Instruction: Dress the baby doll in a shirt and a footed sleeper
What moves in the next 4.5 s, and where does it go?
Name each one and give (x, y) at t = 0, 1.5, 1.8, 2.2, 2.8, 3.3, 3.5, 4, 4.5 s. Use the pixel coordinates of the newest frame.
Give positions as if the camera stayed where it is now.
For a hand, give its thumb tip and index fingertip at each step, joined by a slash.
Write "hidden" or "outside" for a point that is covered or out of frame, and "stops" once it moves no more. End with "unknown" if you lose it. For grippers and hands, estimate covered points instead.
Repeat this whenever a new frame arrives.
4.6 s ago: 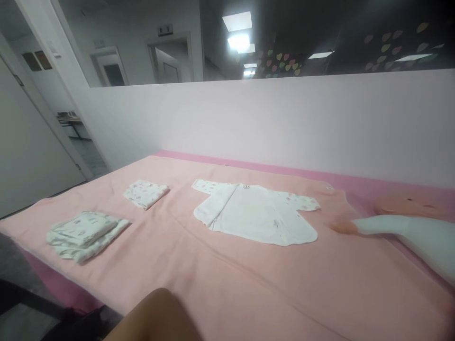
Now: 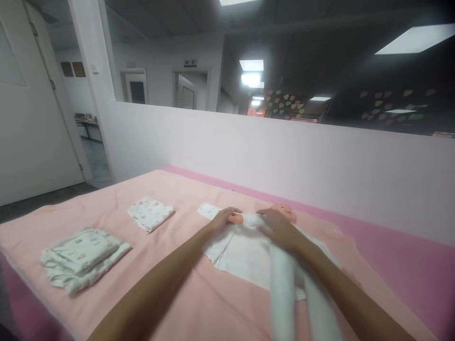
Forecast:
baby doll with white body: (291, 242) (292, 244) (289, 243) (291, 244) (288, 248) (266, 238) (253, 233) (251, 236) (246, 235)
white long-sleeved baby shirt: (250, 252) (247, 252) (245, 250) (248, 252) (249, 253) (260, 264) (282, 263) (277, 270) (275, 270)
left hand: (236, 208)/(241, 213) (230, 212)/(229, 214) (232, 214)/(232, 215) (237, 221)/(237, 222) (237, 222)/(236, 222) (235, 216)/(235, 215) (234, 212)/(235, 212) (236, 211)/(236, 211) (235, 208)/(236, 207)
right hand: (262, 226)/(258, 213) (250, 226)/(251, 225) (244, 227)/(244, 222) (252, 223)/(252, 216) (306, 249)/(300, 236) (288, 231)/(286, 221) (277, 227)/(275, 217) (269, 236)/(268, 233) (263, 235)/(265, 226)

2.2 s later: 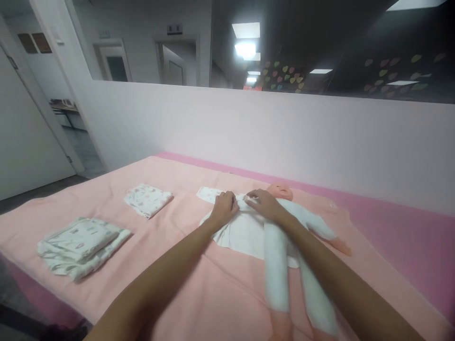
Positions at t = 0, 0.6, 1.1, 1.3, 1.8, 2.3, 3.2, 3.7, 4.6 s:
baby doll with white body: (289, 220) (286, 224) (264, 216) (251, 212) (249, 216) (245, 215) (243, 207) (234, 204) (233, 204)
white long-sleeved baby shirt: (247, 230) (249, 231) (259, 240) (281, 238) (276, 244) (273, 244) (271, 236) stops
left hand: (235, 202)/(235, 203) (235, 203)/(235, 203) (233, 197)/(233, 197) (232, 194)/(232, 194) (234, 192)/(233, 192) (232, 190)/(234, 189) (279, 226)/(282, 217) (264, 205)/(264, 201) (262, 206)/(261, 201)
right hand: (250, 203)/(250, 197) (303, 223)/(297, 212) (286, 209)/(283, 200) (275, 205)/(273, 196) (267, 215)/(266, 212) (261, 214)/(263, 206) (285, 231)/(291, 215) (283, 232)/(288, 220) (291, 213)/(293, 220)

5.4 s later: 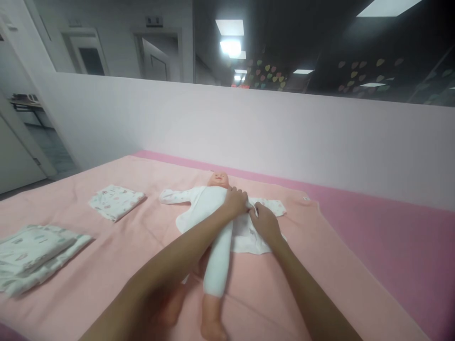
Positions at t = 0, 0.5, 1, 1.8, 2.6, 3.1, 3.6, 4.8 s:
baby doll with white body: (213, 204) (210, 204) (213, 208) (230, 209) stops
white long-sleeved baby shirt: (243, 232) (239, 234) (241, 224) (256, 222) (256, 217) (258, 224) (258, 225) (262, 229)
left hand: (249, 208)/(243, 199) (227, 189)/(236, 188) (189, 196)/(186, 191) (186, 190)/(181, 197) (193, 217)/(194, 209) (175, 208)/(173, 213) (181, 212)/(179, 210) (210, 185)/(206, 191)
right hand: (253, 209)/(257, 215) (227, 200)/(229, 204) (247, 213)/(250, 210) (270, 217)/(277, 215) (253, 239)/(255, 240) (266, 245)/(272, 251) (271, 239)/(263, 245) (263, 203)/(272, 199)

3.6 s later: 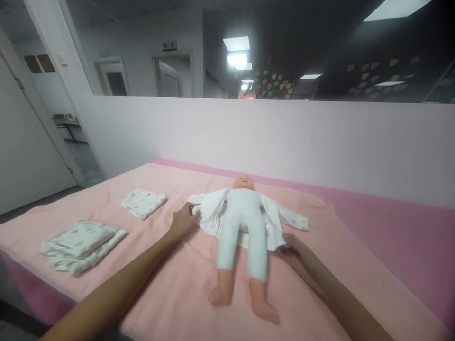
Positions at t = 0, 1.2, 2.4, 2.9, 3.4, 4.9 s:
left hand: (199, 211)/(196, 209) (224, 187)/(220, 192) (225, 200)/(230, 190) (216, 237)/(220, 237) (218, 236)/(217, 237) (196, 212)/(191, 213)
right hand: (284, 233)/(276, 240) (274, 203)/(283, 200) (263, 214)/(263, 199) (270, 254)/(262, 252) (271, 254)/(266, 254) (294, 235)/(300, 238)

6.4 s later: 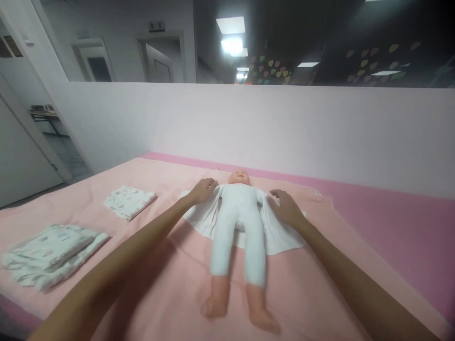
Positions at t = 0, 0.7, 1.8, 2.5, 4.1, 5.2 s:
white long-sleeved baby shirt: (274, 227) (268, 226) (274, 222) (275, 226) (288, 260) (288, 260)
left hand: (218, 183)/(218, 187) (228, 182)/(229, 187) (186, 195)/(181, 201) (186, 196)/(181, 202) unknown
right hand: (271, 197)/(272, 194) (255, 187)/(256, 198) (298, 212)/(303, 223) (308, 215)/(313, 211) unknown

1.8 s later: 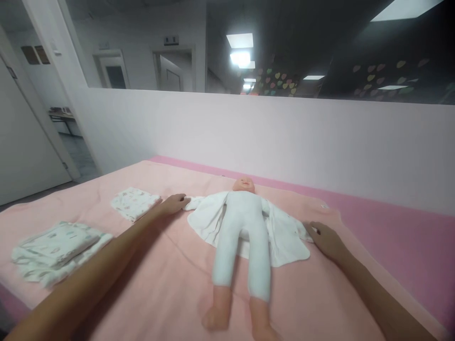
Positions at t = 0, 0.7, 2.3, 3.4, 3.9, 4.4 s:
white long-sleeved baby shirt: (279, 232) (281, 236) (296, 273) stops
right hand: (304, 223)/(309, 235) (315, 227)/(319, 223) unknown

